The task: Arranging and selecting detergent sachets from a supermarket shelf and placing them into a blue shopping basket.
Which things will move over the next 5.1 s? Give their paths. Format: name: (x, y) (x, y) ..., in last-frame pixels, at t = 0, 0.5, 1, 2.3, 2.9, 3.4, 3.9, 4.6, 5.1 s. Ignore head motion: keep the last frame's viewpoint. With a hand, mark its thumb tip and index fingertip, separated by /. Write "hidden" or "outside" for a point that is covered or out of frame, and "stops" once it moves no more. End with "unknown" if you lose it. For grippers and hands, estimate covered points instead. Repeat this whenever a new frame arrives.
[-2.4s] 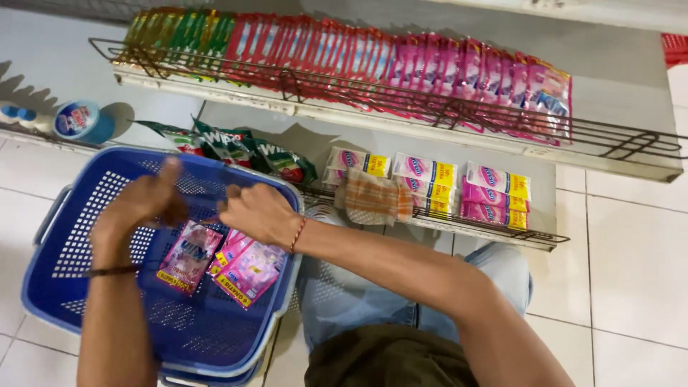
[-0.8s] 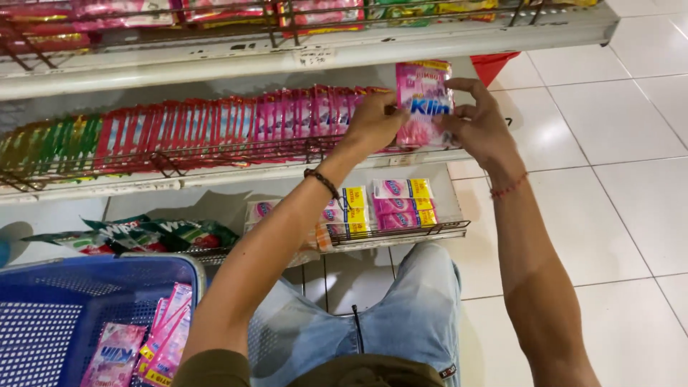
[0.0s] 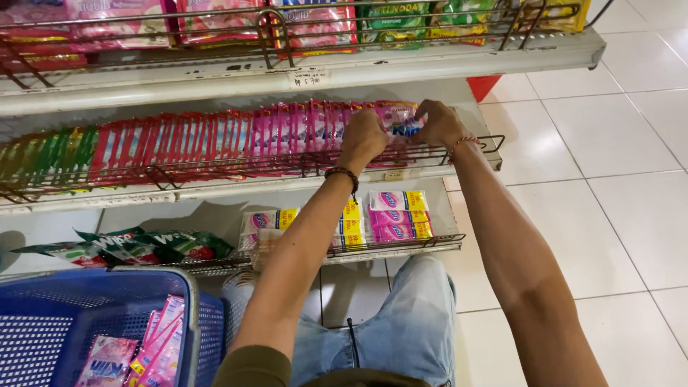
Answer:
pink So Klin detergent sachet: (400, 123) (396, 125) (393, 128) (385, 132) (385, 132) (385, 132) (385, 132) (385, 132) hidden
pink So Klin detergent sachet: (165, 350) (165, 350) (165, 350) (165, 350) (162, 370) (110, 315) (190, 231) (379, 163) (423, 107)
left hand: (382, 134)/(379, 130) (380, 133)/(368, 120) (372, 130)/(362, 121) (153, 322)/(147, 306) (171, 337)/(168, 322) (106, 334)/(114, 320) (167, 211)/(158, 206) (365, 155)/(362, 117) (408, 113)/(405, 74)
right hand: (412, 139)/(418, 116) (401, 143)/(396, 115) (398, 143)/(390, 116) (184, 269)/(169, 263) (149, 337)/(144, 328) (142, 302)/(113, 279) (231, 229)/(223, 217) (414, 176)/(405, 159) (436, 112)/(436, 84)

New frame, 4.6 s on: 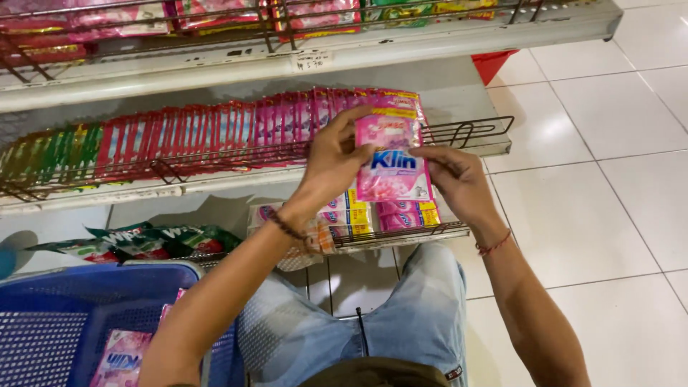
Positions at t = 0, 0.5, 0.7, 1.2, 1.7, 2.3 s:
pink So Klin detergent sachet: (391, 156) (434, 99) (425, 102) (414, 106) stops
left hand: (376, 148)/(373, 110) (418, 106)/(413, 66) (406, 111)/(411, 72) (404, 122)/(415, 95) (397, 115)/(388, 95) (394, 126)/(379, 106)
right hand: (426, 168)/(417, 151) (446, 104)/(445, 75) (436, 107)/(433, 78) (425, 118)/(427, 98) (411, 124)/(413, 105) (413, 119)/(411, 110)

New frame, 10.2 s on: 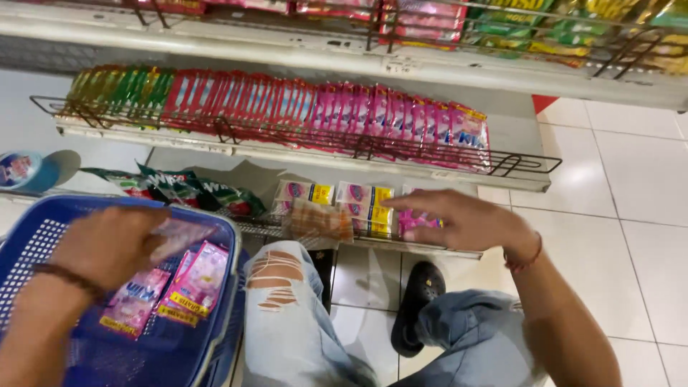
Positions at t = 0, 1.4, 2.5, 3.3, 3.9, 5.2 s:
pink So Klin detergent sachet: (177, 236) (479, 139) (477, 146) (472, 142) stops
pink So Klin detergent sachet: (201, 278) (201, 278) (201, 278) (216, 275) (224, 274) (351, 179)
left hand: (179, 243)/(170, 228) (459, 139)/(468, 129) (454, 157)/(453, 131) (382, 223)/(391, 184) (225, 298)/(206, 273) (332, 181)/(332, 158)
right hand: (407, 241)/(384, 209) (495, 144)/(497, 132) (471, 162)/(470, 134) (464, 147)/(461, 123) (247, 267)/(232, 259) (382, 174)/(385, 164)

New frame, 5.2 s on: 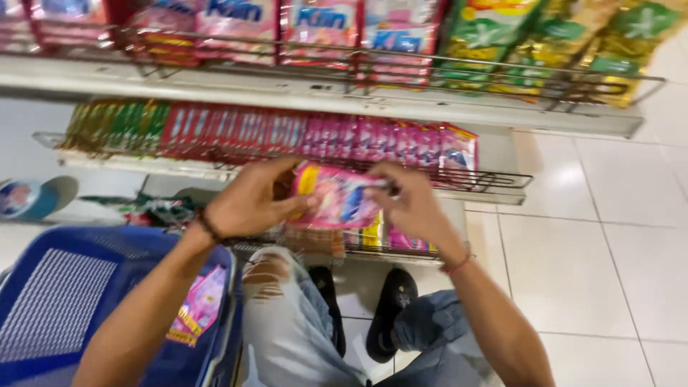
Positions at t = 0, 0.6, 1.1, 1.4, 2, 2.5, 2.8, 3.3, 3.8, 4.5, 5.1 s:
pink So Klin detergent sachet: (335, 198) (480, 156) (477, 160) (471, 156) (454, 157) (443, 160) (447, 157) (458, 150) stops
pink So Klin detergent sachet: (199, 305) (199, 305) (199, 305) (199, 305) (199, 305) (199, 305) (199, 305) (199, 305) (199, 305) (207, 287) (174, 270)
left hand: (316, 202)/(316, 177) (452, 132)/(445, 140) (476, 133)/(472, 126) (479, 128)/(477, 119) (463, 130)/(460, 117) (452, 133)/(448, 116) (417, 142)/(412, 123) (328, 232)/(333, 197) (158, 277)/(147, 251) (214, 302)/(201, 278) (167, 270)/(168, 251)
right hand: (367, 192)/(370, 181) (506, 140)/(511, 137) (490, 155)/(507, 152) (475, 153)/(484, 143) (445, 160)/(458, 146) (436, 156)/(444, 140) (438, 155)/(446, 141) (448, 157)/(448, 134) (361, 185)/(350, 156) (201, 287)/(198, 279) (165, 286)/(163, 250)

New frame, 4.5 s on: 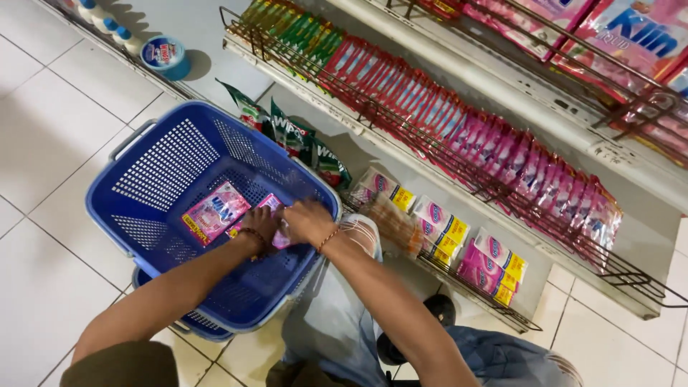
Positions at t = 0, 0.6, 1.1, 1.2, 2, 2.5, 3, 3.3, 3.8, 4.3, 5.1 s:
pink So Klin detergent sachet: (275, 223) (277, 205) (450, 208) (488, 220) (622, 245) (606, 237) (607, 232) (612, 234) stops
pink So Klin detergent sachet: (280, 239) (280, 239) (280, 239) (280, 239) (280, 239) (280, 239) (280, 239) (280, 239) (280, 239) (257, 232) (255, 219)
left hand: (278, 240)/(275, 213) (270, 200)/(277, 182) (429, 206)/(440, 193) (470, 220)/(480, 204) (626, 233)/(621, 228) (614, 230)/(614, 210) (625, 235)/(611, 222) (600, 266)/(580, 246) (394, 236)/(405, 206) (264, 222)/(251, 206) (254, 209)/(258, 196)
right hand: (286, 229)/(284, 219) (283, 226)/(292, 189) (482, 234)/(473, 206) (533, 240)/(530, 220) outside (663, 252)/(668, 241) (652, 249)/(637, 242) (653, 250)/(642, 237) (665, 252)/outside (331, 240)/(319, 228) (296, 215)/(294, 198)

